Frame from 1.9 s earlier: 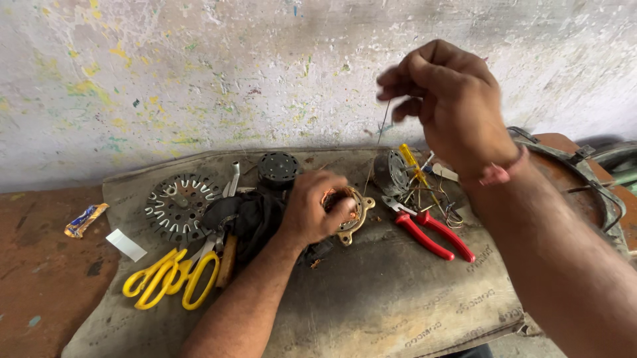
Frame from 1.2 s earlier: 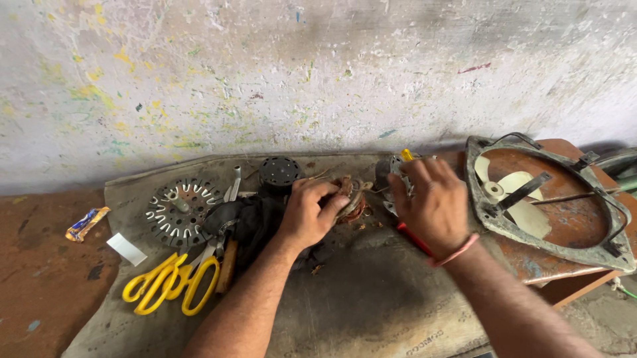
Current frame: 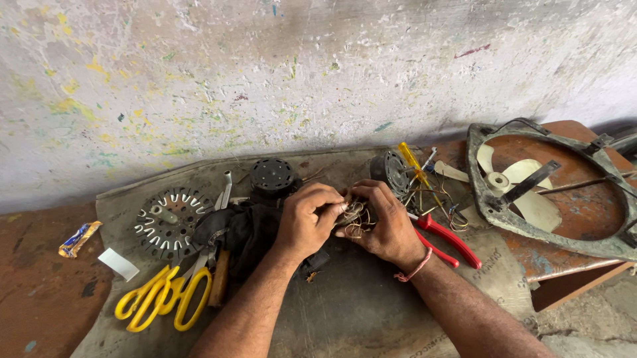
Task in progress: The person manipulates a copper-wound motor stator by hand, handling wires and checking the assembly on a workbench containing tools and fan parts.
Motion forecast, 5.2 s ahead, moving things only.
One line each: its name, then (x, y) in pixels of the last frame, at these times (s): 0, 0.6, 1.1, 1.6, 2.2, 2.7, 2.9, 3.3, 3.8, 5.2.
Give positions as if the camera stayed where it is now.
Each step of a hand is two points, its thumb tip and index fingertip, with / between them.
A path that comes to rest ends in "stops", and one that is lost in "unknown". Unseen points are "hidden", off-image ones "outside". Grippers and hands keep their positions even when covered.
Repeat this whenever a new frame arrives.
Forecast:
copper-wound motor stator: (351, 214) (347, 211) (349, 210) (347, 210) (343, 213) (342, 215) (334, 213) stops
left hand: (343, 204)/(341, 201) (335, 201)/(335, 202) (341, 208)/(341, 190) (336, 194)/(335, 200) (332, 197)/(334, 203) (348, 207)/(344, 202) (345, 202)/(345, 199) (334, 208)/(341, 197) (344, 232)/(342, 219) (343, 228)/(345, 215)
right hand: (337, 235)/(354, 188) (338, 236)/(356, 189) (338, 236)/(355, 190) (337, 236)/(354, 190) (336, 240)/(349, 194) (341, 238)/(345, 195) (343, 246)/(352, 189) (353, 234)/(357, 226) (353, 236)/(356, 229) (363, 234)/(364, 225)

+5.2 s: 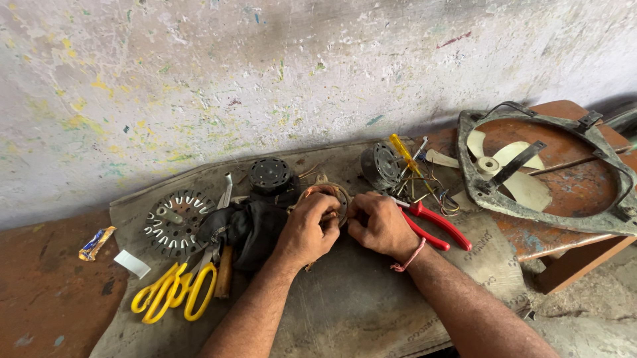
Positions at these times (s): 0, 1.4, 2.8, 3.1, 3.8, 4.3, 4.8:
small tangle of wires and binding thread: hidden hidden hidden hidden hidden (359, 233) (325, 260)
left hand: (335, 220)/(336, 206) (338, 212)/(345, 183) (322, 196)/(322, 179) (320, 197)/(322, 180) (319, 198)/(323, 184) (321, 200)/(321, 188) (321, 189)/(317, 177)
right hand: (355, 224)/(355, 216) (346, 208)/(346, 201) (343, 219)/(343, 212) (350, 210)/(349, 196) (352, 211)/(351, 205) (352, 217)/(347, 218) (332, 254)/(322, 256)

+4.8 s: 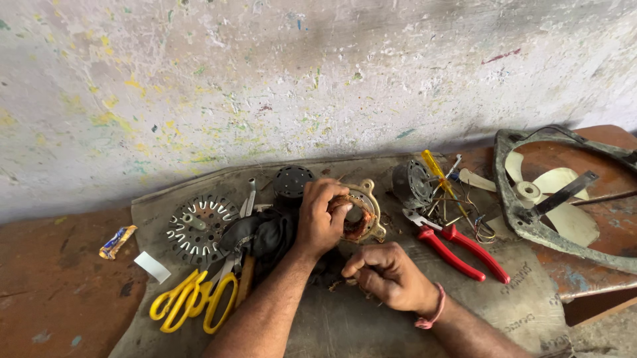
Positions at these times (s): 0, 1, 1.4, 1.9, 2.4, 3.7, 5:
left hand: (347, 203)/(344, 192) (346, 204)/(338, 192) (345, 203)/(333, 194) (337, 204)/(328, 192) (339, 206)/(333, 198) (332, 195)/(320, 210) (351, 193)/(344, 182)
right hand: (357, 276)/(347, 278) (372, 210)/(381, 195) (365, 222)/(374, 194) (365, 227)/(374, 206) (367, 231)/(369, 192) stops

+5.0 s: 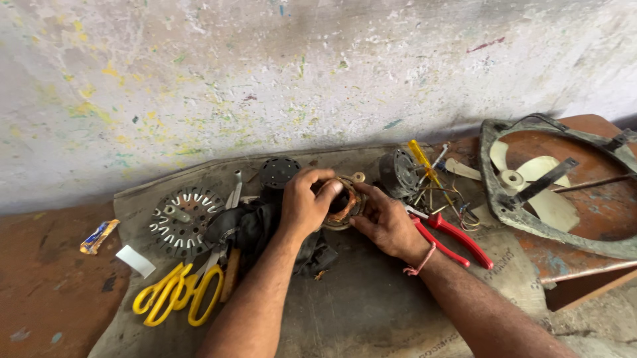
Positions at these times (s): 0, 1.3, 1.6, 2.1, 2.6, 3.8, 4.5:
left hand: (340, 183)/(333, 173) (328, 196)/(323, 173) (327, 194)/(324, 191) (346, 213)/(326, 191) (345, 214)/(338, 210) (333, 197)/(319, 177) (331, 193)/(324, 179)
right hand: (354, 221)/(356, 183) (357, 225)/(353, 184) (356, 223)/(354, 184) (356, 223)/(355, 184) (358, 224)/(351, 183) (362, 209)/(372, 205) (357, 213)/(370, 209)

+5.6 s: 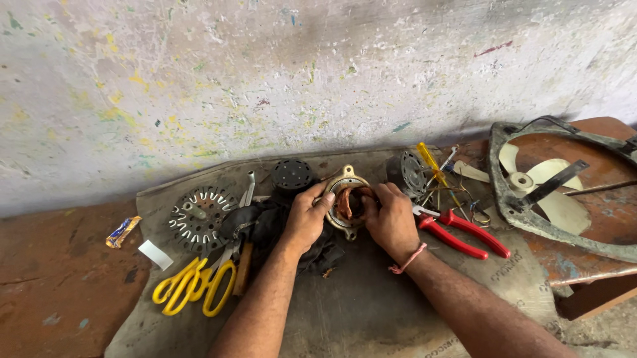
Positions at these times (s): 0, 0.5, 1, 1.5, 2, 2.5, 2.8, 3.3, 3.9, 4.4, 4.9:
left hand: (333, 193)/(336, 179) (345, 200)/(326, 176) (339, 207)/(327, 177) (314, 190)/(315, 190) (316, 193)/(318, 186) (322, 203)/(322, 198) (325, 206)/(324, 203) (333, 201)/(326, 183) (343, 204)/(330, 185) (341, 219)/(347, 210) (341, 220)/(343, 205)
right hand: (366, 198)/(368, 190) (359, 200)/(362, 179) (381, 190)/(386, 190) (369, 207)/(370, 198) (379, 199)/(378, 194) (383, 211)/(379, 207) (383, 210)/(377, 203) (364, 225)/(359, 198) (362, 233)/(360, 207) (367, 225)/(361, 199) (363, 231)/(357, 191)

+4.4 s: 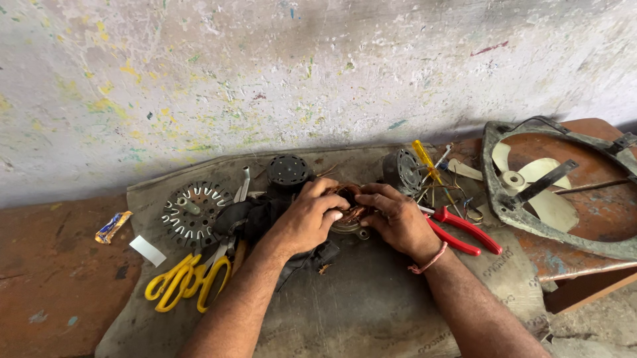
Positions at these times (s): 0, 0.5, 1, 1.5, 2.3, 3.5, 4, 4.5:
left hand: (339, 216)/(344, 207) (339, 217)/(340, 202) (341, 209)/(334, 204) (341, 206)/(335, 202) (329, 204)/(335, 201) (325, 210)/(335, 202) (317, 207)/(331, 196) (302, 189)/(307, 177)
right hand: (365, 223)/(359, 197) (361, 229)/(356, 188) (354, 238)/(354, 190) (352, 238)/(358, 184) (350, 227)/(356, 208) (344, 222)/(350, 216) (346, 234)/(349, 214) (344, 236)/(342, 226)

